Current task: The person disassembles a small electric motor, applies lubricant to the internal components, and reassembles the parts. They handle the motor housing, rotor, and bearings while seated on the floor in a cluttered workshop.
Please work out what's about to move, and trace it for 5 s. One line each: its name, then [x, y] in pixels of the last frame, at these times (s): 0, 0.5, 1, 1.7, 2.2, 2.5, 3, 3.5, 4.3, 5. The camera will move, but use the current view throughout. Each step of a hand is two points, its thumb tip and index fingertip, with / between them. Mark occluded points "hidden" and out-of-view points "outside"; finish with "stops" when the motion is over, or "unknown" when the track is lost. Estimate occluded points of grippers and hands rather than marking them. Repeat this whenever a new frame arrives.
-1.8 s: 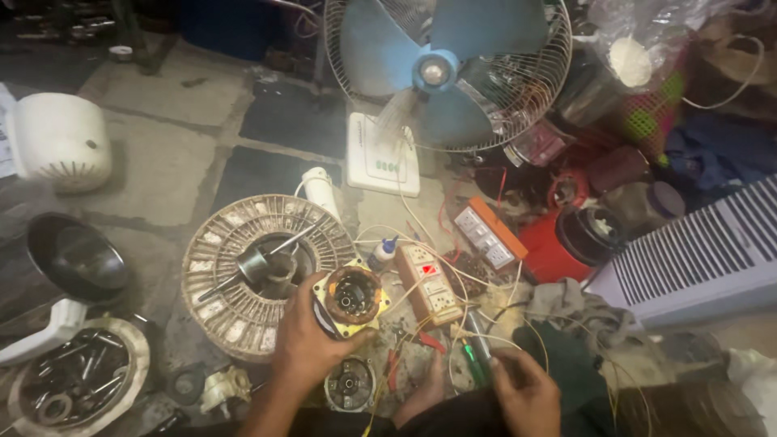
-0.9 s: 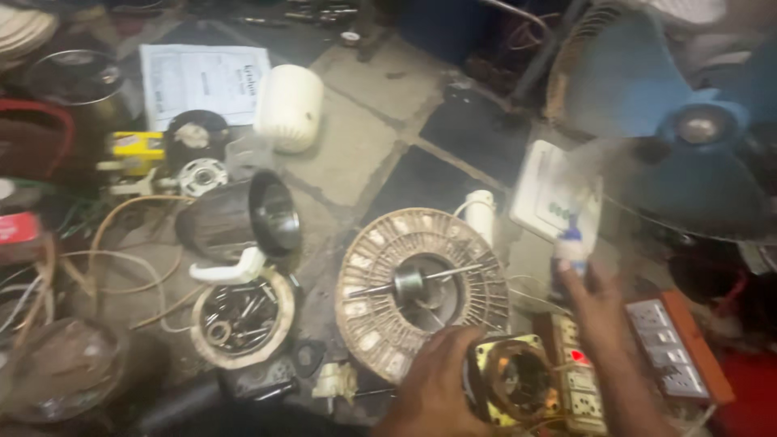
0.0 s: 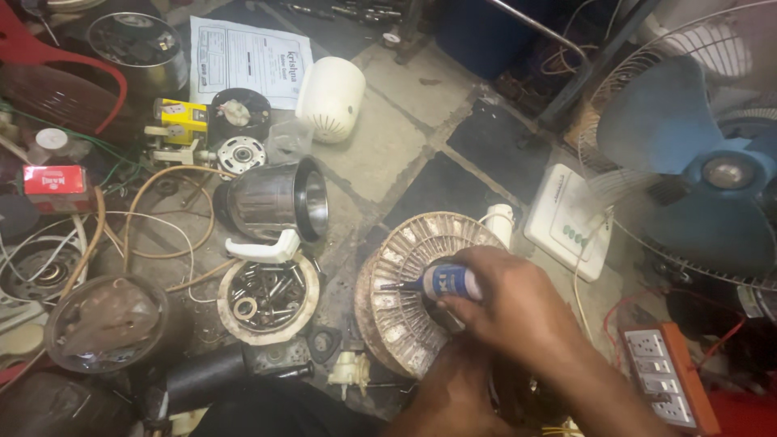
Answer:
motor stator housing with copper windings: [522, 395] [521, 395] [535, 386] [545, 385] [534, 381] [528, 387] [514, 378] [503, 374] [505, 374] [510, 381]
small oil bottle with blue nozzle: [447, 282] [445, 284] [499, 269] [549, 325] stops
metal rotor with shaft: [441, 282] [441, 282] [441, 282] [441, 282] [441, 282] [433, 282] [541, 265] [638, 397] [568, 383] [545, 384]
left hand: [535, 421]/[522, 335] [536, 423]/[519, 331] [534, 429]/[512, 341] [526, 411]/[510, 337] [521, 414]/[501, 334] [515, 419]/[496, 329] [519, 425]/[491, 329] [511, 421]/[486, 325] [515, 423]/[490, 324] [512, 425]/[493, 332]
right hand: [446, 302]/[448, 260] [439, 301]/[447, 262] [492, 291]/[505, 261] [532, 334]/[541, 329] [575, 302]/[575, 280] [475, 285]/[468, 271] [587, 282]/[588, 275] [657, 406]/[656, 400] [556, 405]/[568, 382] [524, 413]/[546, 368]

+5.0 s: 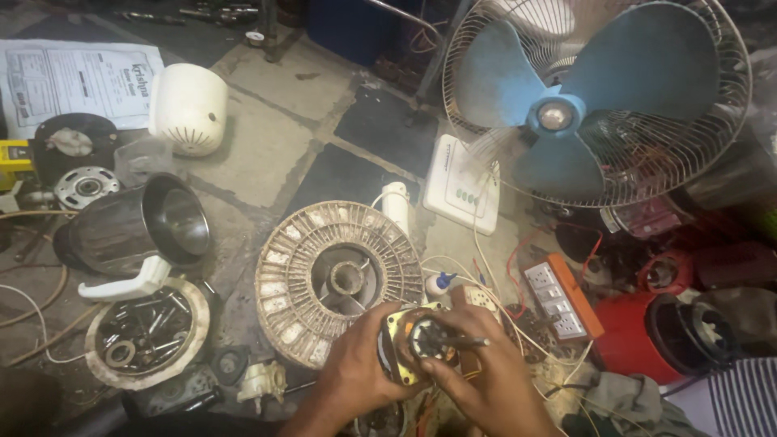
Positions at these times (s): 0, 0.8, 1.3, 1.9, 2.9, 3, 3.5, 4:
right hand: [428, 369]/[439, 324] [475, 351]/[472, 333] [455, 346]/[450, 322] [448, 329]/[444, 309] [453, 336]/[455, 314] [455, 340]/[455, 314] [433, 335]/[442, 325] [444, 344]/[436, 323]

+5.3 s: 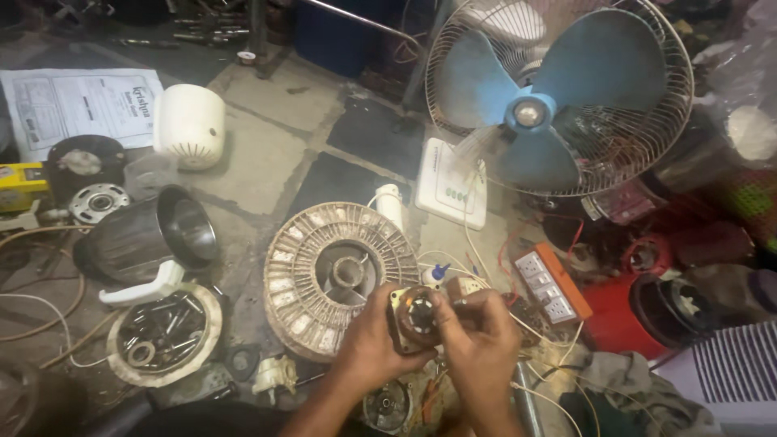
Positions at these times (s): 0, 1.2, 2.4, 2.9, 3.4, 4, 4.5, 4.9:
motor stator housing with copper windings: [415, 319] [421, 319] [429, 324] [417, 316] [420, 323] [415, 324] [429, 324] [435, 335]
metal rotor with shaft: [422, 314] [427, 315] [438, 318] [423, 313] [425, 320] [544, 354] [496, 354] [477, 303]
left hand: [432, 354]/[395, 284] [431, 360]/[397, 285] [438, 365]/[405, 288] [431, 357]/[398, 284] [434, 361]/[398, 286] [430, 360]/[390, 286] [446, 364]/[408, 288] [450, 360]/[412, 293]
right hand: [437, 302]/[450, 304] [448, 317]/[449, 302] [460, 303]/[477, 310] [446, 314]/[456, 307] [447, 319]/[443, 305] [625, 327]/[584, 322] [525, 350]/[504, 331] [507, 293]/[493, 280]

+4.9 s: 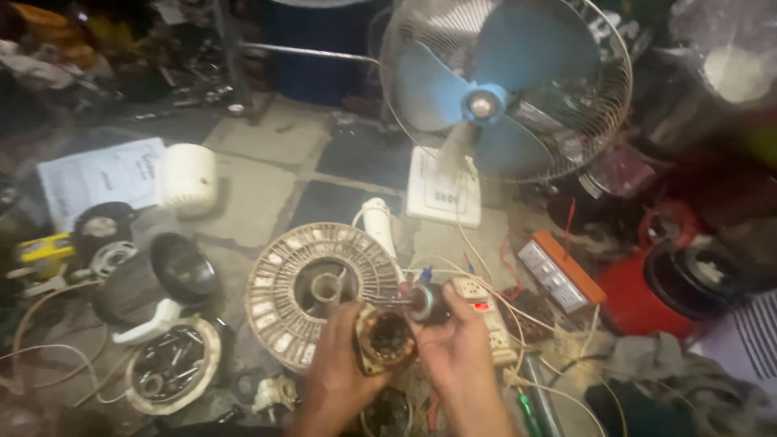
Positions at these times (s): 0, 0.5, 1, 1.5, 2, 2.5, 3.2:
motor stator housing with copper windings: [385, 339] [375, 334] [375, 329] [384, 333] [368, 294] [334, 274] [370, 271]
metal rotor with shaft: [426, 303] [386, 292] [391, 285] [410, 287] [577, 390] [570, 404] [587, 405]
left hand: [403, 362]/[359, 301] [400, 363]/[355, 292] [378, 361]/[323, 300] [404, 358]/[365, 296] [392, 332]/[337, 271] [366, 294]/[303, 258] [376, 307]/[345, 247]
right hand: [453, 290]/[441, 278] [386, 287]/[412, 273] [392, 280]/[416, 265] [434, 271]/[433, 268] [597, 368]/[582, 364] [590, 386]/[576, 383] [604, 386]/[589, 382]

